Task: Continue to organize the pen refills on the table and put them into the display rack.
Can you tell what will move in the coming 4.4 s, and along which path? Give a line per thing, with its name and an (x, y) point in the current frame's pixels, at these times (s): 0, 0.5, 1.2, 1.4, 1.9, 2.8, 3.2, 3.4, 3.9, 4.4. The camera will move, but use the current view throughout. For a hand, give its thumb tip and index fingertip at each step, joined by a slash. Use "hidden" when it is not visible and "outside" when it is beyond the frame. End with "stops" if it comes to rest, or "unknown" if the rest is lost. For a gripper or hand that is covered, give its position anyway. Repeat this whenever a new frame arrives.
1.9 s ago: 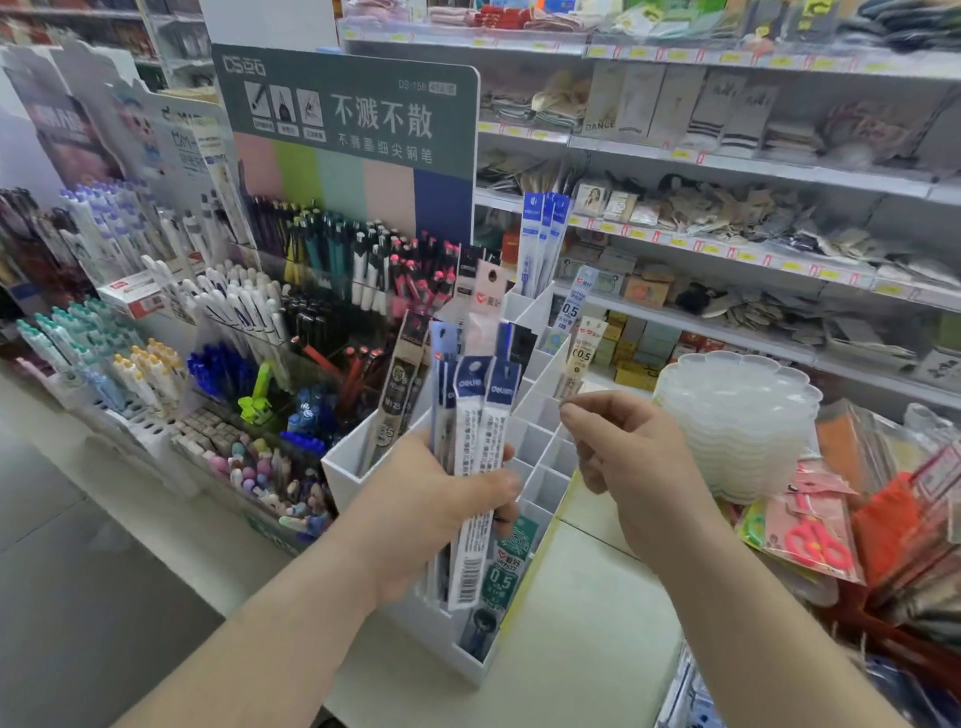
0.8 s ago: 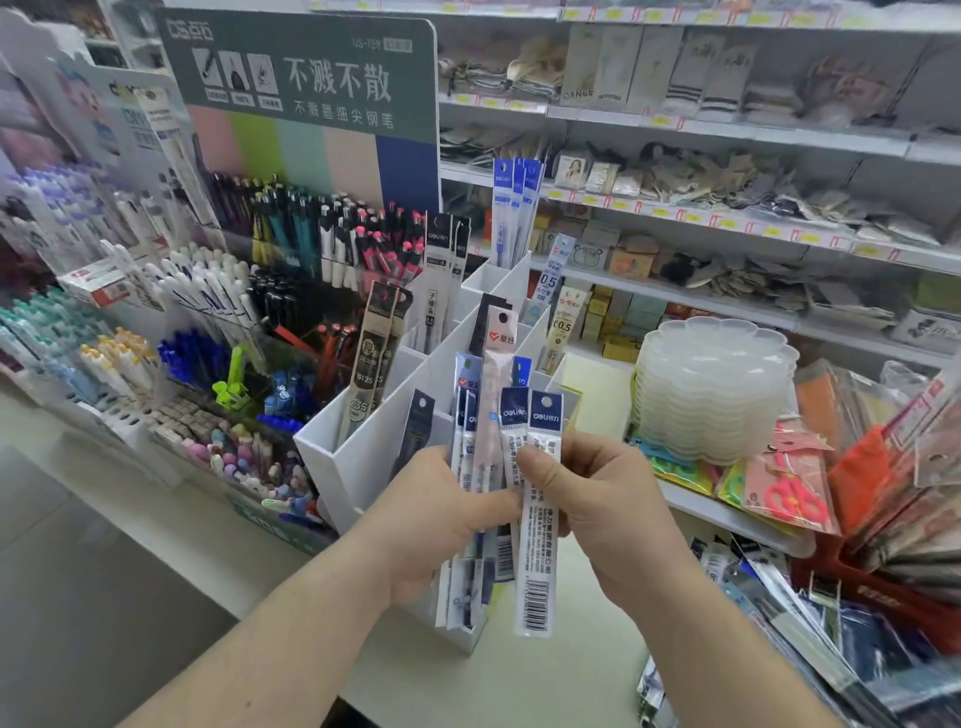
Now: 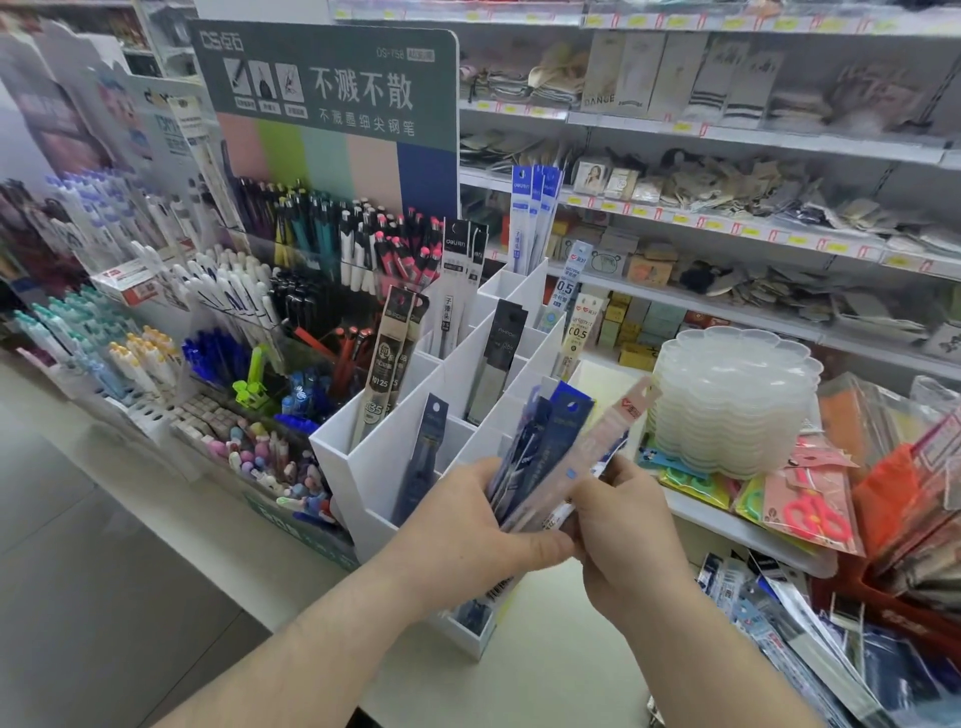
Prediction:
pair of white refill packs with navy tops: (559, 490) (544, 488) (521, 451) (532, 448) (546, 394) (458, 399) (464, 390) stops
pink refill pack: (578, 458) (528, 427) (454, 403) (440, 398) (422, 364) (445, 344) (544, 419) (586, 448) (612, 477) (594, 476)
dark blue refill pack: (544, 450) (505, 429) (434, 411) (422, 405) (401, 383) (412, 378) (515, 459) (535, 462) (559, 462) (523, 457)
light blue refill pack: (466, 459) (473, 458) (399, 442) (385, 445) (363, 413) (378, 402) (486, 450) (496, 459) (502, 460) hidden
left hand: (573, 539)/(559, 487) (521, 496)/(532, 477) (469, 479)/(461, 458) (459, 476)/(451, 459) (435, 443)/(433, 412) (452, 428)/(450, 408) (558, 499)/(555, 484) (553, 479)/(568, 475) (553, 466)/(554, 452) (537, 465)/(556, 467)
right hand: (558, 486)/(547, 453) (548, 469)/(550, 459) (527, 438)/(538, 440) (552, 440)/(556, 439) (547, 394)/(559, 400) (448, 420)/(470, 404) (521, 425)/(530, 448) (580, 428)/(578, 450) (584, 453)/(585, 462) (578, 448)/(585, 468)

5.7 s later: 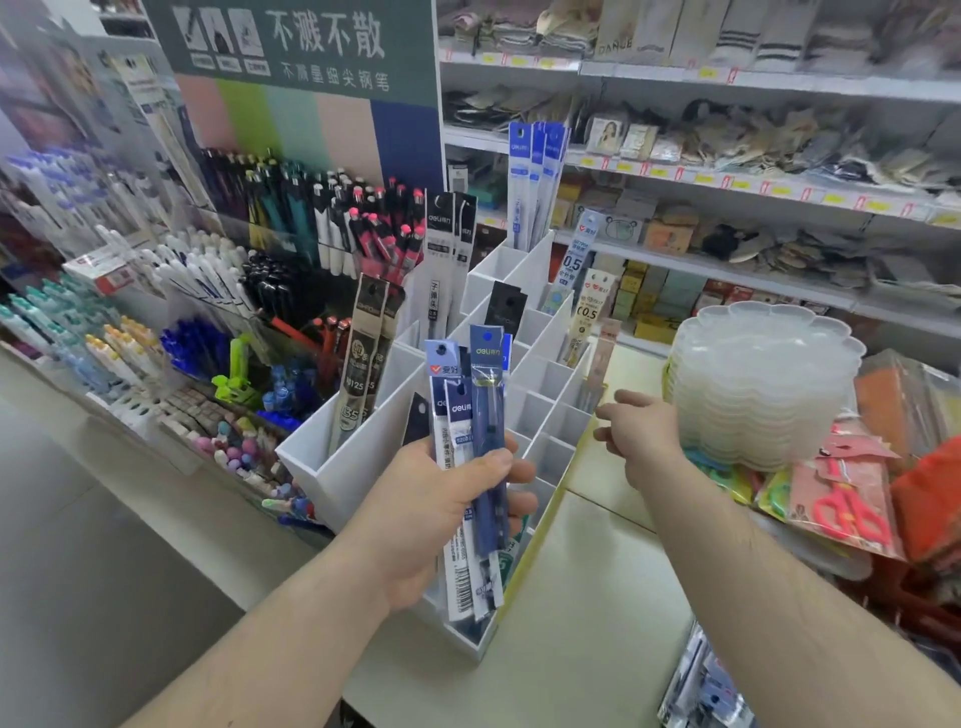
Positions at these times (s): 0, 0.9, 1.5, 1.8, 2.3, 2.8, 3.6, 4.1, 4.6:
dark blue refill pack: (490, 438) (577, 475) (611, 459) (607, 455) (606, 431) (601, 435) (574, 324) (501, 368) (580, 436)
white refill pack with navy top: (467, 488) (521, 522) (557, 505) (549, 500) (541, 485) (539, 484) (503, 364) (454, 399) hidden
dark blue refill pack: hidden hidden (496, 458) (500, 459) (480, 464) (476, 441) (317, 379) (330, 390) (484, 439)
clear refill pack with bright blue top: hidden (529, 457) (511, 450) (514, 459) (497, 440) (502, 449) (358, 399) (376, 415) (516, 469)
white refill pack with navy top: (451, 495) (487, 525) (472, 515) (470, 515) (448, 506) (443, 495) (300, 458) (313, 476) (450, 515)
light blue refill pack: (443, 443) (479, 478) (460, 473) (463, 474) (446, 457) (445, 451) (276, 391) (285, 403) (441, 456)
left hand: (506, 452)/(516, 447) (545, 513)/(552, 480) (514, 492)/(533, 471) (512, 484)/(532, 462) (491, 467)/(506, 451) (484, 446)/(498, 433) (343, 406)/(343, 375) (355, 424)/(363, 398) (497, 480)/(510, 458)
right hand: (602, 415)/(613, 396) (559, 456)/(547, 470) (567, 456)/(566, 470) (561, 452)/(558, 463) (558, 428)/(554, 436) (548, 432)/(544, 438) (527, 340)/(535, 373) (464, 404)/(475, 411) (516, 469)/(517, 470)

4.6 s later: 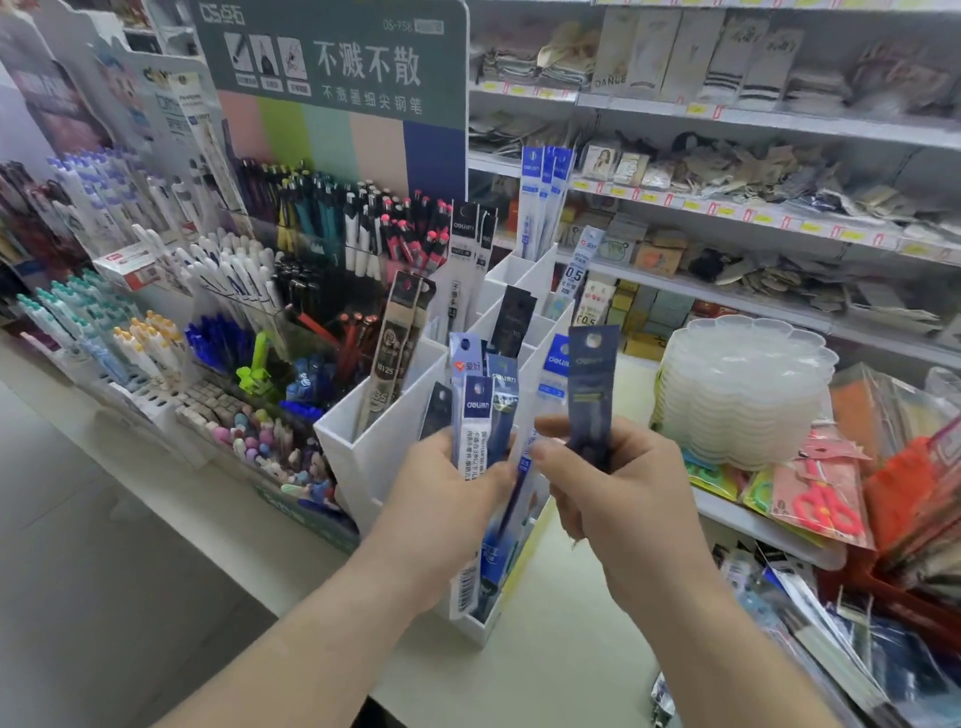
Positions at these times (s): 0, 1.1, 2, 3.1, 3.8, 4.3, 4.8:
dark blue refill pack: (590, 413) (713, 444) (577, 445) (504, 395) (428, 409) (424, 417) (424, 417)
dark blue refill pack: (502, 420) (622, 482) (542, 445) (488, 401) (423, 406) (417, 414) (417, 414)
clear refill pack with bright blue top: (530, 447) (584, 451) (502, 427) (334, 383) (375, 406) (519, 446) (640, 346)
white refill pack with navy top: (470, 488) hidden (477, 480) (331, 482) (367, 487) (473, 493) (443, 401)
light blue refill pack: (463, 435) hidden (473, 457) (322, 425) (370, 431) (471, 433) (403, 365)
left hand: (512, 458)/(525, 437) (614, 540)/(586, 488) (514, 461)/(527, 462) (358, 400)/(389, 424) (421, 434)/(449, 441) (504, 443)/(543, 451) (450, 350)/(476, 350)
right hand: (533, 443)/(536, 441) (640, 451)/(646, 447) (578, 422)/(577, 438) (527, 373)/(535, 351) (427, 450)/(444, 455) (520, 412)/(507, 440) (652, 343)/(645, 346)

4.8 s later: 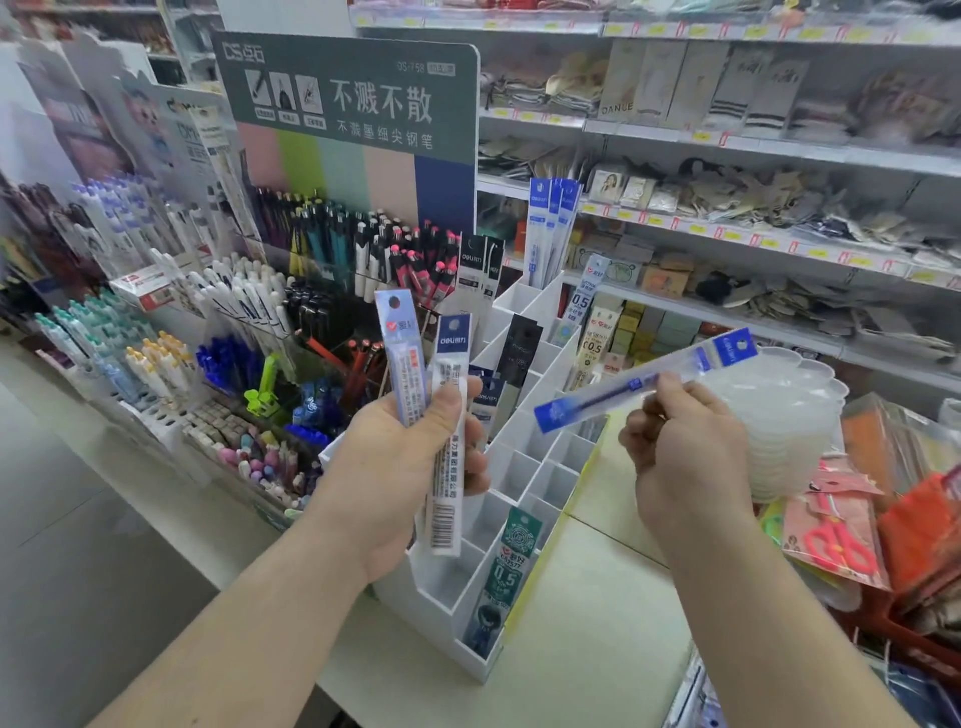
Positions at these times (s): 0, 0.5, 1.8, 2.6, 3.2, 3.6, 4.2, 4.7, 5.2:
clear refill pack with bright blue top: (646, 381) (603, 229) (541, 237) stops
white refill pack with navy top: (447, 435) (453, 404) (520, 443) (561, 377) (486, 415) stops
light blue refill pack: (408, 398) (430, 376) (482, 413) (349, 430) (430, 404) (523, 452) (580, 425) (636, 371) (600, 399)
left hand: (455, 384)/(481, 382) (449, 342)/(488, 352) (515, 407)/(558, 416) (381, 403)/(412, 412) (451, 460)/(475, 440) (509, 504)/(518, 485) (554, 482)/(571, 458) (583, 462)/(577, 416) (577, 475)/(579, 436)
right hand: (658, 375)/(650, 380) (605, 228)/(586, 243) (537, 379)/(537, 388) (553, 372)/(566, 373) (489, 435)/(482, 438) (515, 439)/(500, 432) (579, 434)/(580, 439) (647, 372)/(638, 369) (606, 424)/(611, 407)

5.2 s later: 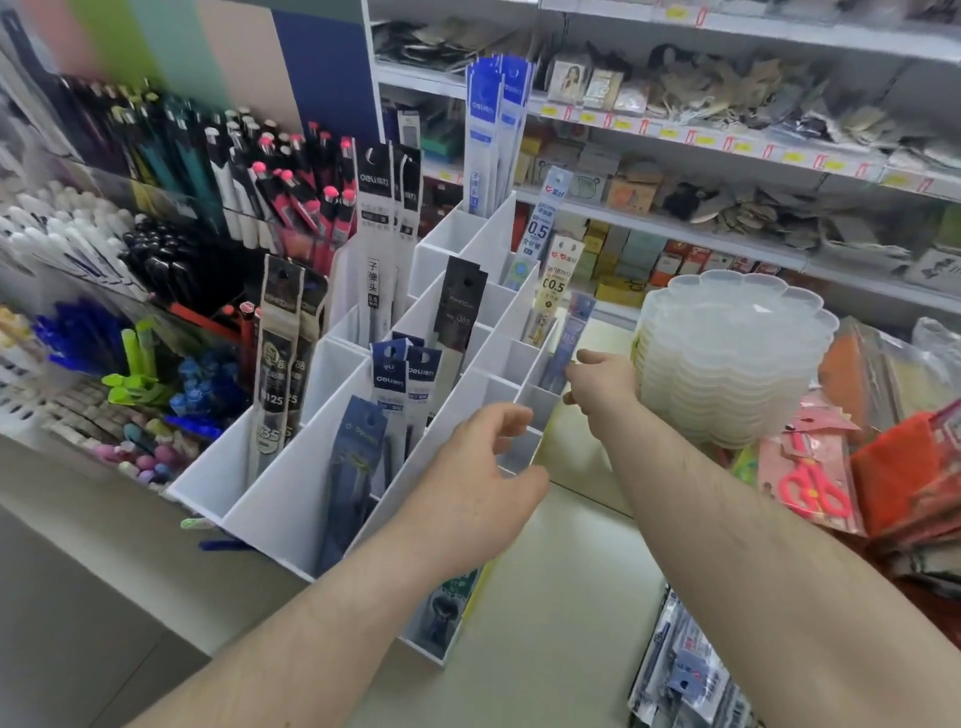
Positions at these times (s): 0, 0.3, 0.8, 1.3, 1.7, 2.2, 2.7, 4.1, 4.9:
bundle of assorted refill packs: hidden (679, 655) (679, 655) (651, 646) (593, 605) (582, 595) (667, 520) (630, 558) (577, 507)
black and gold refill pack: hidden hidden hidden hidden hidden hidden (550, 679) (550, 679) (550, 604)
left hand: (538, 459)/(539, 409) (620, 538)/(633, 480) (681, 645)/(643, 583) (693, 675)/(651, 581) (606, 621)/(587, 562) (607, 629)/(598, 561) (659, 587)/(651, 495) (641, 611)/(623, 501) (596, 544)/(586, 480)
right hand: (571, 374)/(577, 353) (629, 440)/(622, 421) (814, 693)/(800, 671) outside/(829, 703) (792, 718)/(827, 692) (607, 635)/(637, 588) (594, 611)/(632, 519) (586, 578)/(576, 546) (529, 597)/(529, 597)

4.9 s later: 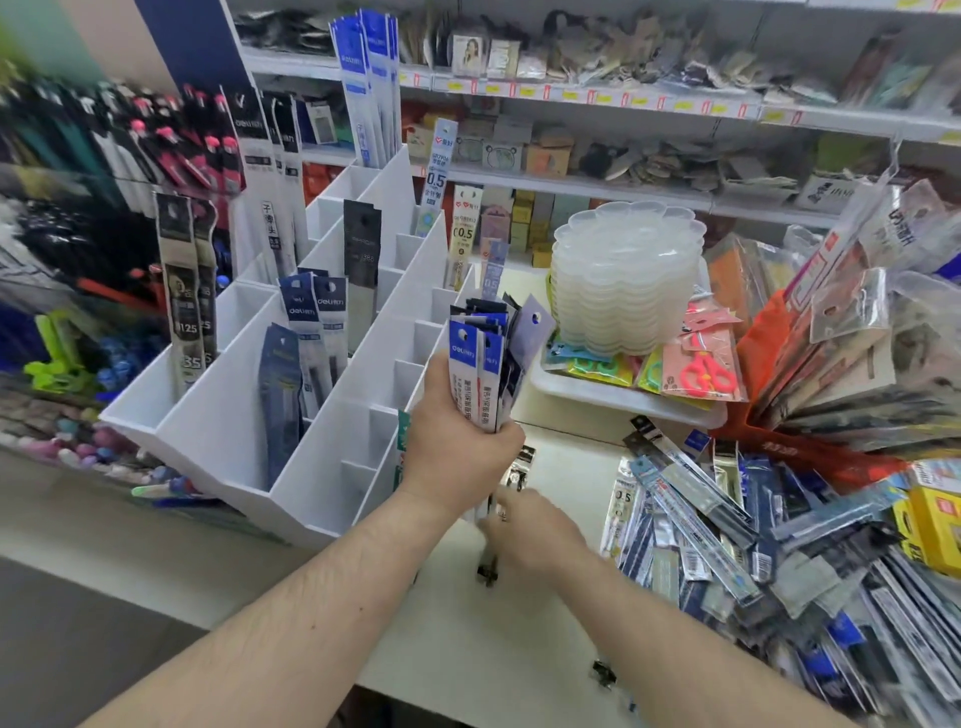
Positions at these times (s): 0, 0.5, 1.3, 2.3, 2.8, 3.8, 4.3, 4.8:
bundle of assorted refill packs: (483, 393) (487, 454) (537, 475) (471, 404) (477, 416) (501, 441) (499, 448) (502, 456)
black and gold refill pack: (503, 518) (575, 488) hidden hidden hidden hidden hidden hidden
left hand: (509, 426)/(491, 373) (517, 468)/(498, 429) (565, 504)/(535, 445) (524, 411)/(495, 371) (508, 438)/(517, 404) (539, 457)/(513, 396) (512, 467)/(516, 415) (529, 436)/(507, 405)
right hand: (479, 509)/(482, 513) (563, 515)/(581, 483) (530, 547)/(536, 457) (476, 523)/(461, 445) (482, 540)/(436, 472) (497, 424)/(511, 421) (540, 421)/(517, 407) (525, 431)/(529, 417)

